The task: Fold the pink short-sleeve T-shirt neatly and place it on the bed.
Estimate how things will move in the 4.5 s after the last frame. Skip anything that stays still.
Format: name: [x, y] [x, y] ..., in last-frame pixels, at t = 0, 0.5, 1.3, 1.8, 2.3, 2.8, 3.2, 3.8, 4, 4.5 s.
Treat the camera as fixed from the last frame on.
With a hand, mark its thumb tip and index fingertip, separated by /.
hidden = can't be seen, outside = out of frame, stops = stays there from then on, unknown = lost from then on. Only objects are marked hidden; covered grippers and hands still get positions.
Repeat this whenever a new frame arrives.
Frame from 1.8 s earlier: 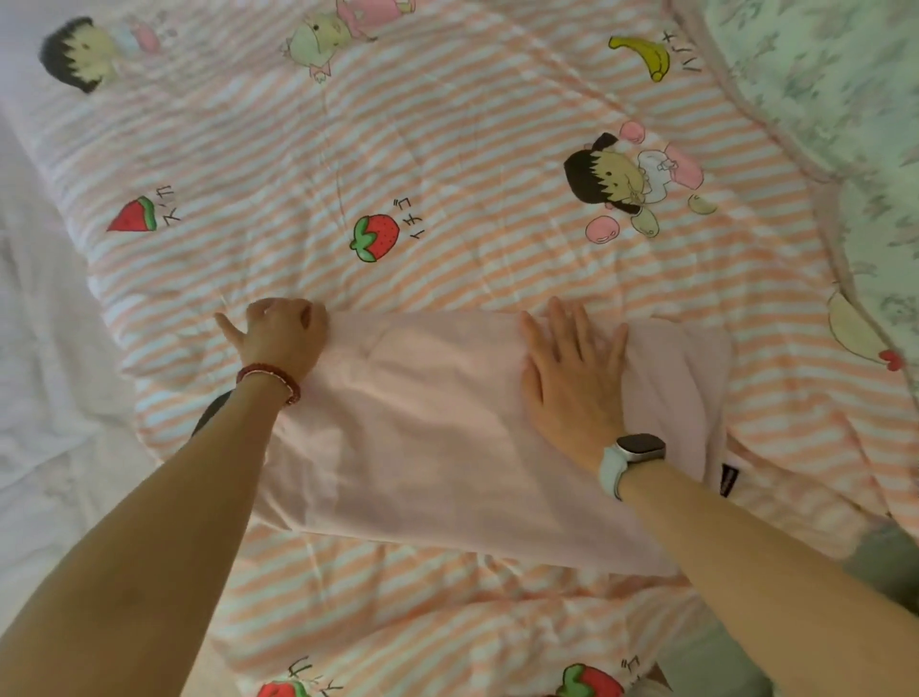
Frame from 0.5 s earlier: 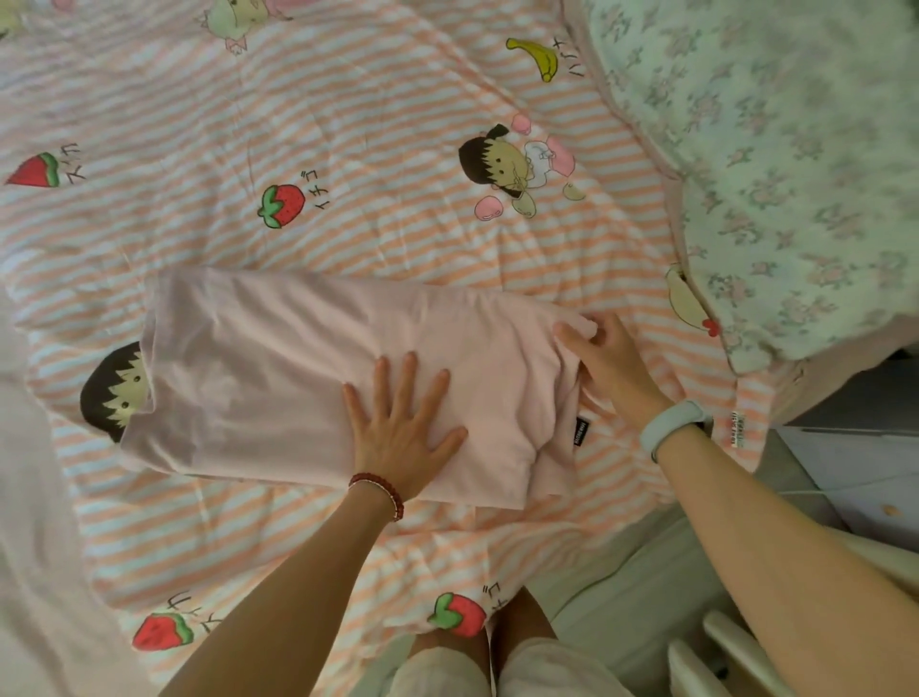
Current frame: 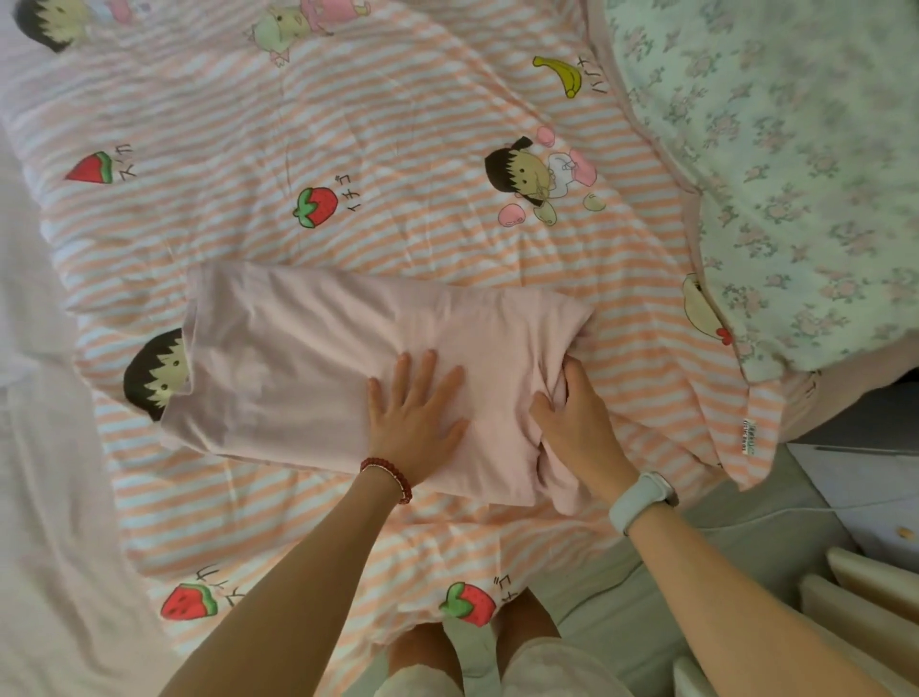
pink T-shirt: [376, 381] [261, 351] [254, 362] [267, 366] [294, 373] [283, 347] [277, 337] [247, 353] [253, 353] [266, 351]
left hand: [467, 416]/[457, 364] [116, 364]/[188, 367] [170, 362]/[173, 384] [155, 349]/[142, 328] [385, 286]/[366, 294] [341, 215]/[318, 233] [272, 367]/[269, 357] [164, 431]/[191, 423] [159, 441]/[177, 440] [186, 331]/[192, 333]
right hand: [536, 390]/[539, 360] [179, 329]/[183, 299] [337, 415]/[345, 414] [364, 474]/[353, 449] [361, 467]/[377, 424] [367, 463]/[356, 459] [370, 455]/[369, 433] [366, 453]/[354, 433] [363, 458]/[352, 438] [322, 384]/[328, 357]

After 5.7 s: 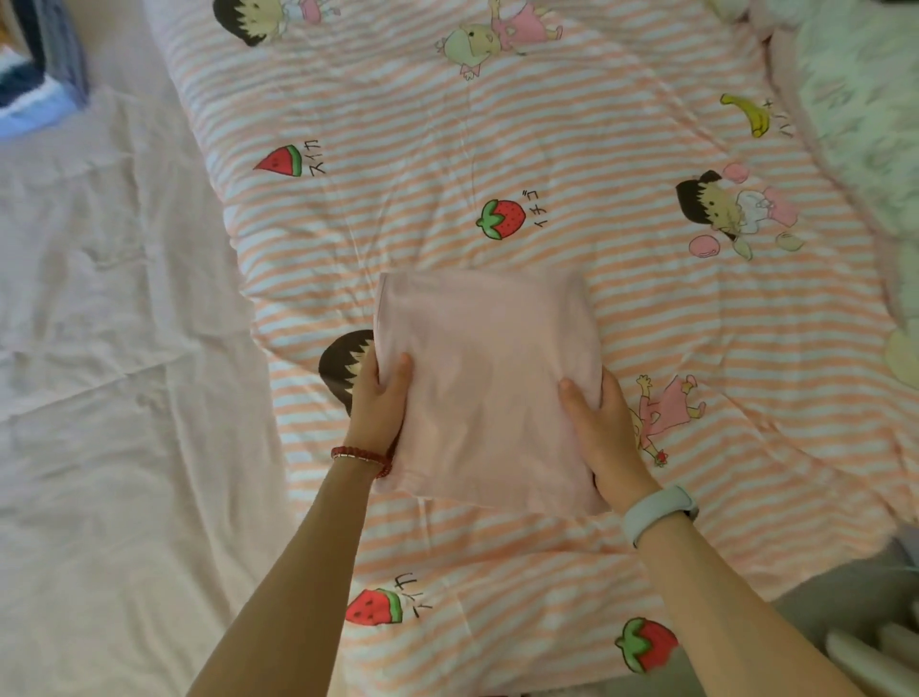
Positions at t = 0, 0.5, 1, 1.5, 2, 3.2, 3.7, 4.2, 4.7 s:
pink T-shirt: [488, 388] outside outside outside outside outside outside outside outside
left hand: [407, 350]/[406, 343] outside outside outside unknown
right hand: [562, 376]/[575, 355] outside/[426, 660] outside outside outside outside outside outside outside

